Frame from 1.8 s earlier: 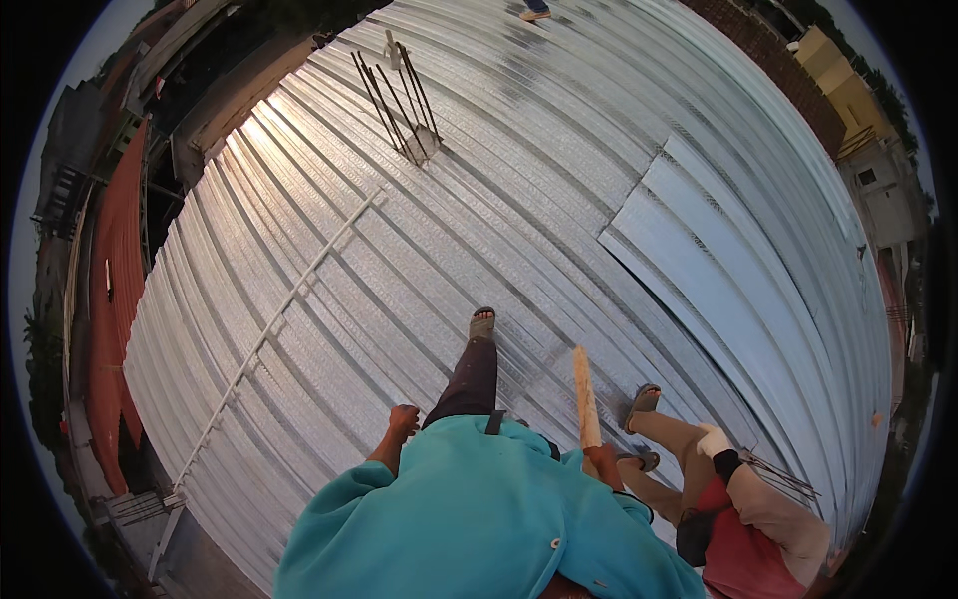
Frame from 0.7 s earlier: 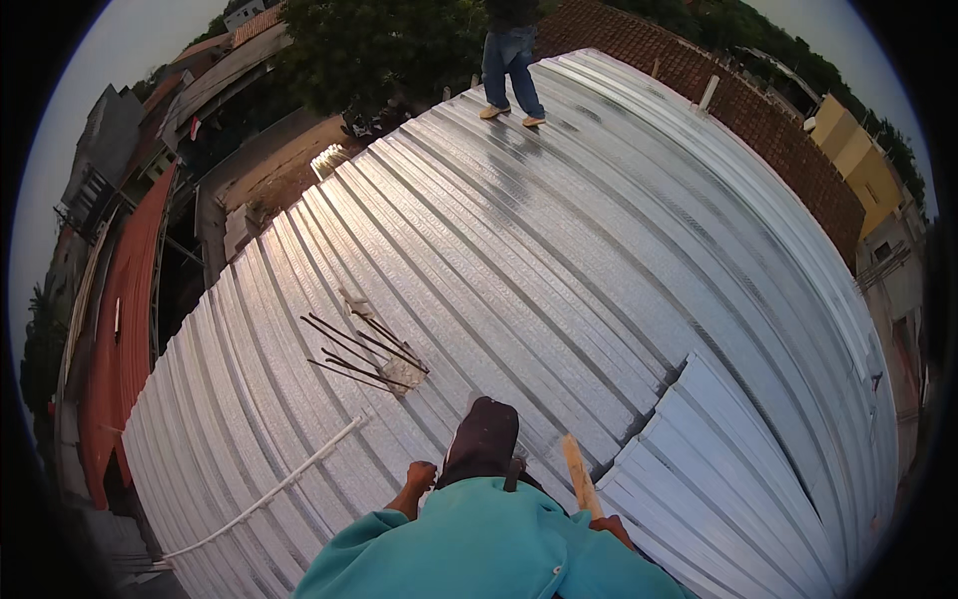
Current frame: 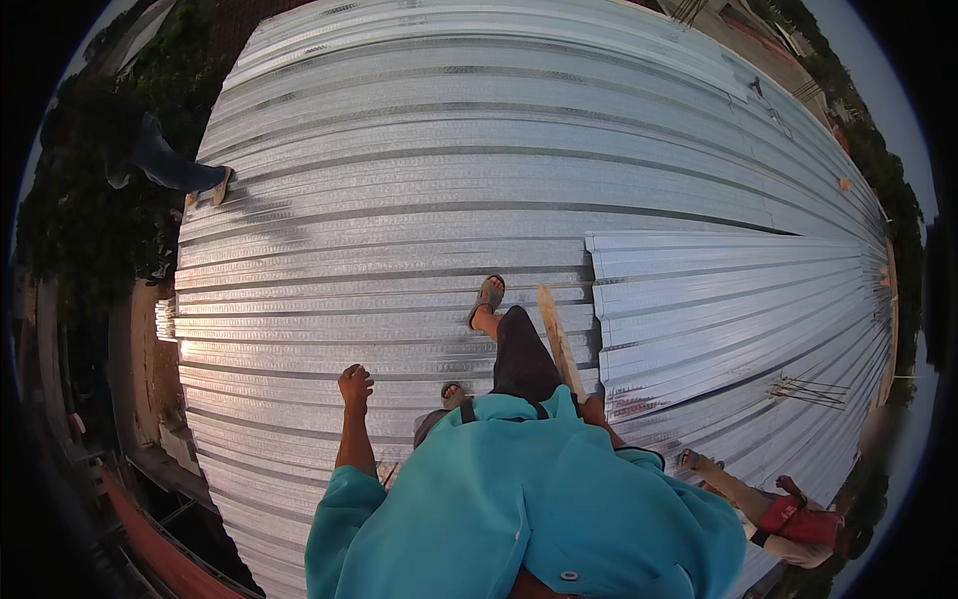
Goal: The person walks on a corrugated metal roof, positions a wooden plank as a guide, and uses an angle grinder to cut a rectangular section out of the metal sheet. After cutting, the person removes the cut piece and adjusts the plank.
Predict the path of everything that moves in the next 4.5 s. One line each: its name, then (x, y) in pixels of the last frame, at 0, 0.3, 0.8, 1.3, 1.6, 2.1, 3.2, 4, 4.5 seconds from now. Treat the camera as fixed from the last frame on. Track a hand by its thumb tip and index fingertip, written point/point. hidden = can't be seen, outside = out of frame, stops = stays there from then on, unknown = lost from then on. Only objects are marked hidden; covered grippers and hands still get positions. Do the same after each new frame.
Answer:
wooden plank: (561, 350) (574, 302) (620, 184) (637, 173) (662, 154) (715, 121) (774, 130) (799, 140) (805, 127)
left hand: (362, 367)/(359, 363) (396, 297)/(397, 300) (463, 122)/(460, 127) (559, 60)/(555, 64) (581, 66)/(579, 69) (639, 53)/(636, 56) (730, 68)/(727, 69) (771, 88)/(767, 89) (777, 111)/(777, 113)
right hand: (570, 403)/(583, 409) (577, 351)/(590, 358) (610, 210)/(620, 226) (628, 194)/(634, 213) (662, 174)/(665, 196) (712, 125)/(717, 139) (775, 131)/(779, 141) (809, 150)/(811, 157) (813, 136)/(815, 140)

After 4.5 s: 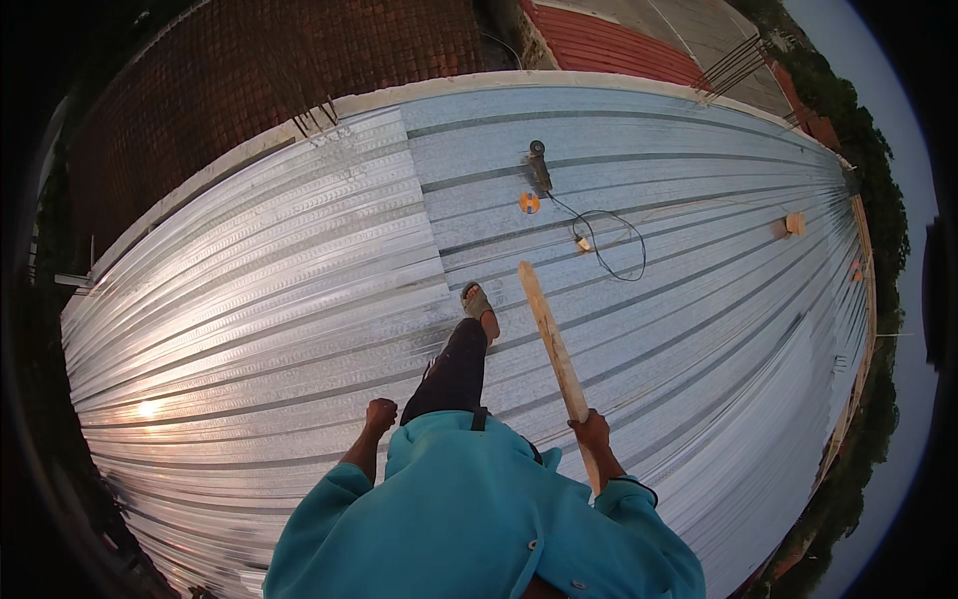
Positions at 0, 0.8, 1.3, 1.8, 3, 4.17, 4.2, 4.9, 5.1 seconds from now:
wooden plank: (563, 370) (510, 155) (461, 126) (447, 136) (441, 141) (407, 155) (408, 156) (406, 162) (408, 166)
shiny corrugated metal sheet: (262, 255) (262, 255) (262, 255) (262, 255) (318, 163) (313, 168) (313, 168) (304, 171) (306, 172)
left hand: (397, 410)/(397, 415) (416, 246)/(408, 253) (419, 197)/(417, 200) (417, 162)/(415, 160) (401, 151)/(400, 153) (396, 151)/(396, 152) (396, 152)/(396, 153) (396, 159)/(397, 160) (400, 159)/(402, 160)
right hand: (567, 423)/(585, 417) (540, 213)/(552, 207) (503, 179)/(511, 174) (482, 187)/(489, 181) (477, 197)/(484, 186) (419, 175)/(421, 165) (417, 176)/(420, 166) (413, 185)/(412, 169) (427, 198)/(427, 183)

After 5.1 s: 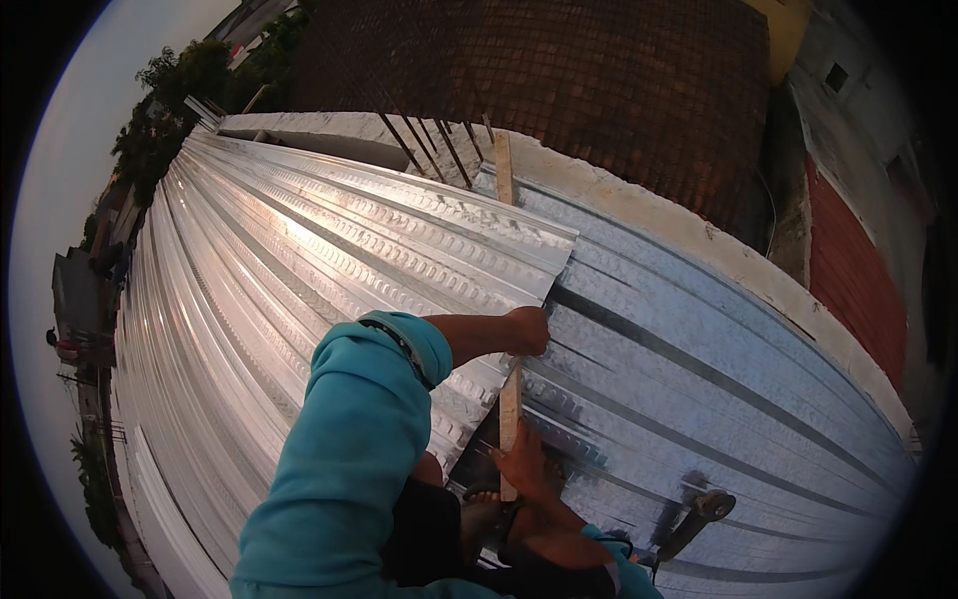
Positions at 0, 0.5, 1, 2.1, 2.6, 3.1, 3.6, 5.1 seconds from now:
shiny corrugated metal sheet: (332, 252) (369, 261) (308, 254) stops
left hand: (516, 345)/(518, 346) (508, 357)/(515, 353) (348, 485)/(349, 483) outside/(259, 587) unknown
right hand: (494, 450)/(522, 419) (507, 444)/(529, 424) (662, 536)/(691, 534) unknown

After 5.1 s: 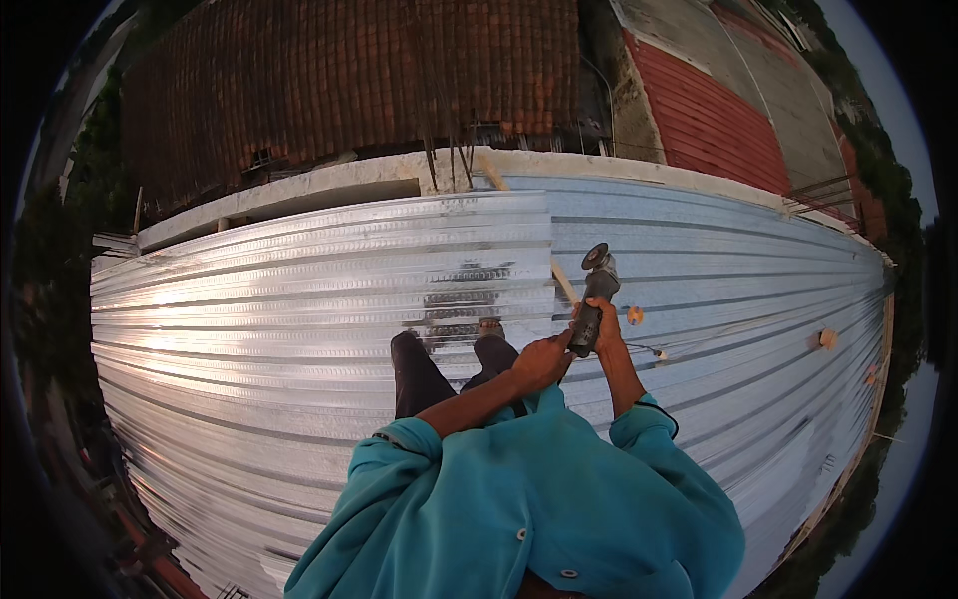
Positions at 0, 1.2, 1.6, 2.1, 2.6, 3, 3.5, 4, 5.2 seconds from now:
corded angle grinder: (593, 301) (541, 303) (533, 270) (502, 221) (493, 208) stops
left hand: (573, 361)/(571, 330) (510, 332)/(511, 314) (428, 118)/(390, 95) (430, 80)/(427, 96) (430, 79)/(427, 93) (425, 80)/(423, 92) (430, 82)/(429, 96) stops
right hand: (590, 301)/(580, 303) (540, 296)/(537, 301) (531, 267)/(530, 270) (497, 217)/(497, 221) (487, 201)/(488, 206) stops

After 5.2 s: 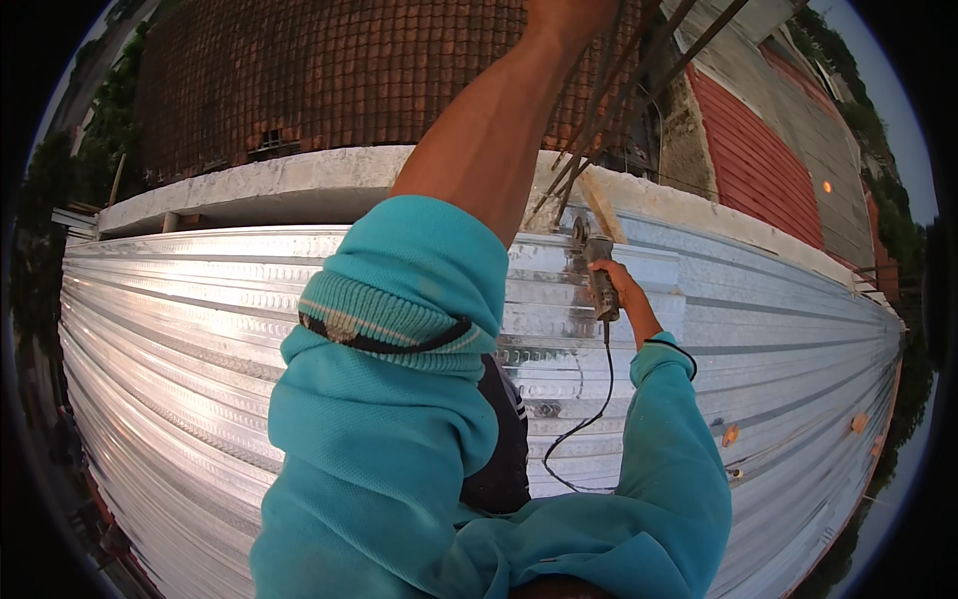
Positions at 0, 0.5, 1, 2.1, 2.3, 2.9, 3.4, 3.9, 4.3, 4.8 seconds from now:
corded angle grinder: (600, 274) (600, 276) (600, 272) (600, 286) (600, 291) (608, 295) stops
right hand: (591, 264)/(590, 270) (591, 266)/(590, 274) (590, 261)/(589, 268) (590, 278)/(591, 284) (589, 282)/(589, 287) (599, 285)/(595, 287) (595, 289)/(592, 292) stops

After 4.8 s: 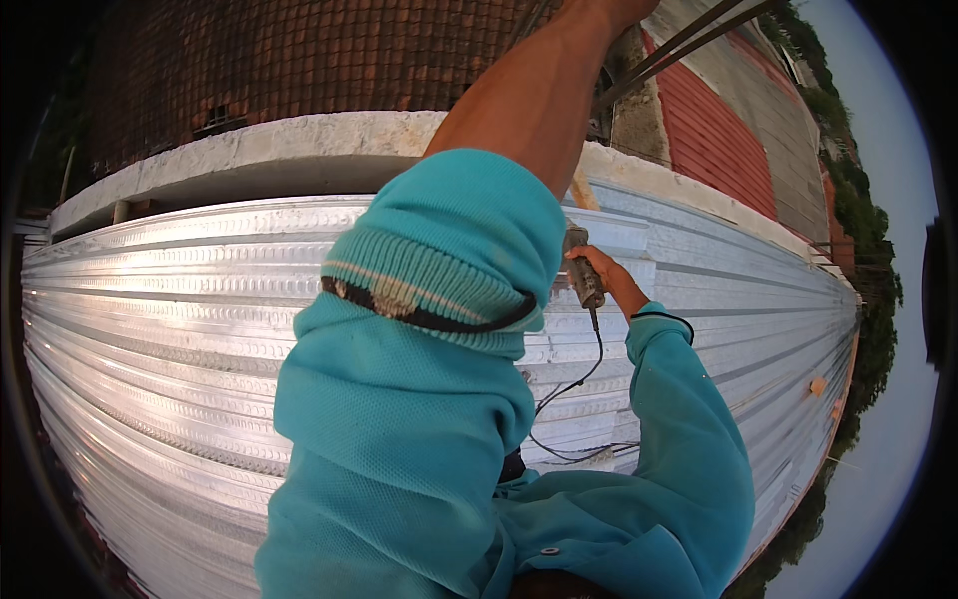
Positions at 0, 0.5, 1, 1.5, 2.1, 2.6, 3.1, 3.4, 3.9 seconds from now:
corded angle grinder: (581, 265) (585, 268) (581, 271) (577, 275) (583, 282) (588, 288) (584, 278) stops
right hand: (568, 253)/(566, 261) (572, 255)/(569, 266) (570, 260)/(565, 267) (571, 266)/(566, 274) (575, 273)/(570, 280) (579, 278)/(574, 288) (575, 269)/(572, 279) (575, 264)/(571, 276) (574, 259)/(571, 273)

